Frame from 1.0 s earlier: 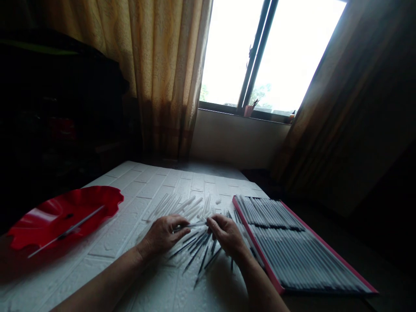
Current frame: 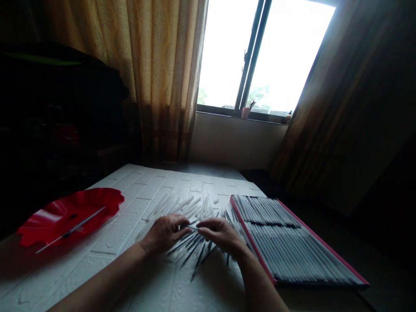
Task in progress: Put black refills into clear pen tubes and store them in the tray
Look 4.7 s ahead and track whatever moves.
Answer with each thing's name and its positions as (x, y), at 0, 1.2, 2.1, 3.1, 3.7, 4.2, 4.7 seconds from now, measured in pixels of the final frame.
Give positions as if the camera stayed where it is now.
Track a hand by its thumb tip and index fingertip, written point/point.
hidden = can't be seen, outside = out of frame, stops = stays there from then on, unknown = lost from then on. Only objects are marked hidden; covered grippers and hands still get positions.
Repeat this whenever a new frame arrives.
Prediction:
clear pen with black refill: (194, 228) (206, 209) (192, 222) (190, 231) (192, 232) (224, 218) hidden
left hand: (189, 230)/(189, 229) (191, 211)/(188, 210) (185, 210)/(182, 213) (187, 223)/(177, 234) (189, 223)/(178, 233) (184, 214)/(181, 225) (183, 213)/(179, 220)
right hand: (199, 228)/(197, 228) (208, 213)/(203, 214) (195, 226)/(190, 231) (192, 235)/(194, 247) (193, 234)/(191, 238) (228, 224)/(225, 224) (265, 240)/(263, 240)

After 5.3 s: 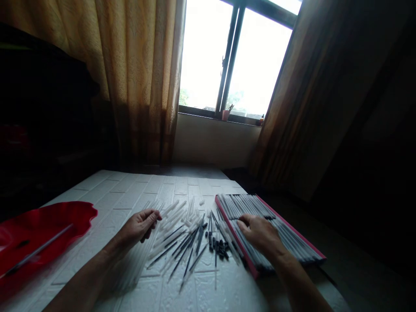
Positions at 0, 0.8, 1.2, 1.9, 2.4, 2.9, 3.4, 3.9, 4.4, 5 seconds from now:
clear pen tube: hidden hidden hidden (180, 195) (174, 217) (168, 220) (171, 224) (172, 225) (170, 219) (172, 224)
black pen refill: (197, 259) (197, 259) (197, 259) (197, 259) (197, 259) (192, 263) (205, 210) (192, 209) hidden hidden
left hand: (162, 212)/(160, 221) (156, 206)/(156, 216) (156, 207)/(156, 216) (158, 210)/(159, 206) (166, 222)/(170, 219) (166, 225)/(170, 221) (169, 229)/(172, 227) (170, 230)/(173, 228) (167, 224)/(170, 222) (165, 228)/(170, 227)
right hand: (238, 222)/(238, 226) (195, 211)/(194, 210) (187, 207)/(190, 203) (183, 204)/(182, 204) (188, 226)/(184, 219) (197, 265)/(197, 271) (211, 207)/(210, 207) (194, 206)/(194, 208) (212, 236)/(209, 244) (194, 223)/(192, 223)

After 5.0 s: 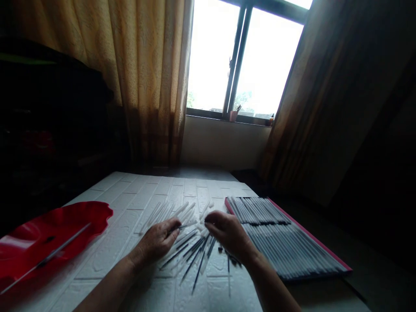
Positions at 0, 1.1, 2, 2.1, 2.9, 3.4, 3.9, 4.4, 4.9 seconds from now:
clear pen tube: (183, 225) (182, 222) (181, 222) (181, 222) (175, 214) (181, 221) (185, 227) (185, 228) (187, 233)
small black pen end plug: (206, 224) (202, 218) (204, 218) (204, 218) (202, 220) (201, 220) (199, 222) (197, 224) (197, 226)
left hand: (177, 229)/(181, 229) (177, 226)/(179, 228) (176, 226)/(177, 227) (176, 226)/(177, 228) (177, 217)/(175, 224) (182, 224)/(179, 230) (184, 231)/(182, 237) (182, 232)/(183, 237) (183, 236)/(186, 238)
right hand: (206, 225)/(204, 225) (201, 217)/(199, 214) (204, 217)/(203, 215) (205, 217)/(204, 215) (202, 220)/(202, 218) (202, 219)/(202, 217) (200, 220)/(199, 218) (197, 224)/(197, 222) (197, 226)/(203, 241)

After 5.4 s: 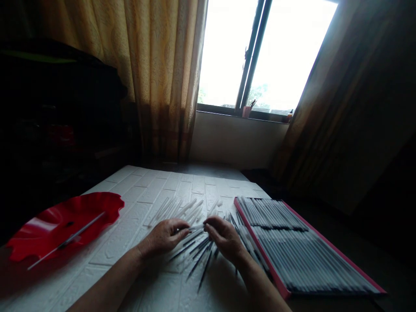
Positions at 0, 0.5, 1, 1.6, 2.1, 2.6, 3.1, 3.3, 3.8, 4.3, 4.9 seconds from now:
clear pen tube: (193, 229) (193, 226) (194, 230) (194, 229) (194, 228) (195, 228) (186, 215) (187, 216) (187, 217) (185, 214) (184, 212)
small black pen end plug: (205, 226) (205, 224) hidden hidden hidden hidden (198, 207) (199, 209) (198, 209) (197, 206) (194, 204)
left hand: (188, 231)/(191, 232) (187, 231)/(190, 231) (190, 233)/(191, 234) (189, 232)/(191, 234) (189, 232)/(191, 233) (190, 232)/(192, 231) (189, 218)/(187, 223) (189, 220)/(188, 224) (189, 219)/(188, 224) (188, 219)/(184, 225) (183, 217)/(183, 221)
right hand: (205, 225)/(204, 227) (207, 224)/(205, 227) (207, 223)/(210, 238) (206, 223)/(207, 235) (206, 224)/(206, 231) (207, 221)/(210, 236) (209, 218)/(206, 229) stops

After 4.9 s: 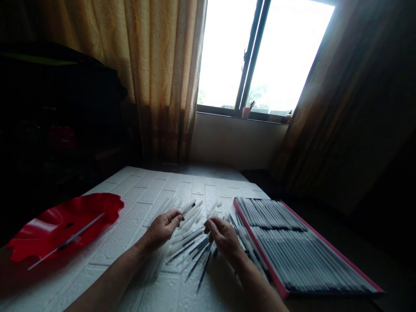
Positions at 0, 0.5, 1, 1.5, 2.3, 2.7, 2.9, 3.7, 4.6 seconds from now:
clear pen tube: (183, 212) (192, 223) (202, 221) (201, 243) (239, 227) (238, 229) (231, 233) (210, 250) (206, 259)
small black pen end plug: (193, 205) (203, 216) (221, 217) hidden hidden hidden hidden hidden hidden
left hand: (182, 218)/(183, 222) (192, 226)/(190, 230) (193, 228)/(192, 226) (195, 236)/(196, 232) (208, 229)/(208, 229) (215, 234)/(214, 233) (208, 230)/(207, 230) (197, 242)/(198, 243) (200, 256)/(200, 259)
right hand: (207, 220)/(206, 229) (207, 219)/(205, 215) (223, 215)/(221, 214) (211, 249)/(208, 253) (239, 234)/(235, 230) (239, 236)/(233, 232) (235, 239)/(227, 238) (219, 258)/(212, 255) (217, 266)/(214, 268)

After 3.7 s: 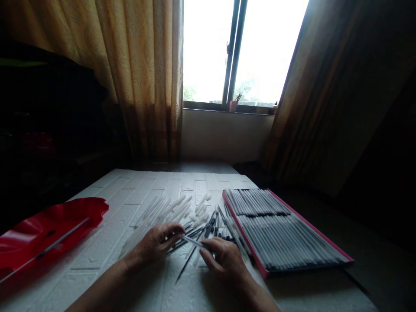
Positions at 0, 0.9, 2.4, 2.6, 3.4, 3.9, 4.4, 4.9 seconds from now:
clear pen tube: (194, 243) (191, 252) hidden hidden hidden hidden hidden hidden
left hand: (181, 236)/(184, 237) (183, 249)/(185, 252) (170, 217)/(172, 213) (168, 215)/(170, 211) (157, 206)/(161, 203) (149, 203)/(151, 197) (153, 206)/(155, 199) (167, 215)/(169, 215)
right hand: (203, 249)/(197, 247) (202, 257)/(199, 259) (264, 234)/(262, 236) (262, 234)/(260, 235) (220, 213)/(221, 218) (184, 217)/(179, 216) (180, 213)/(179, 215) (174, 222)/(172, 223)

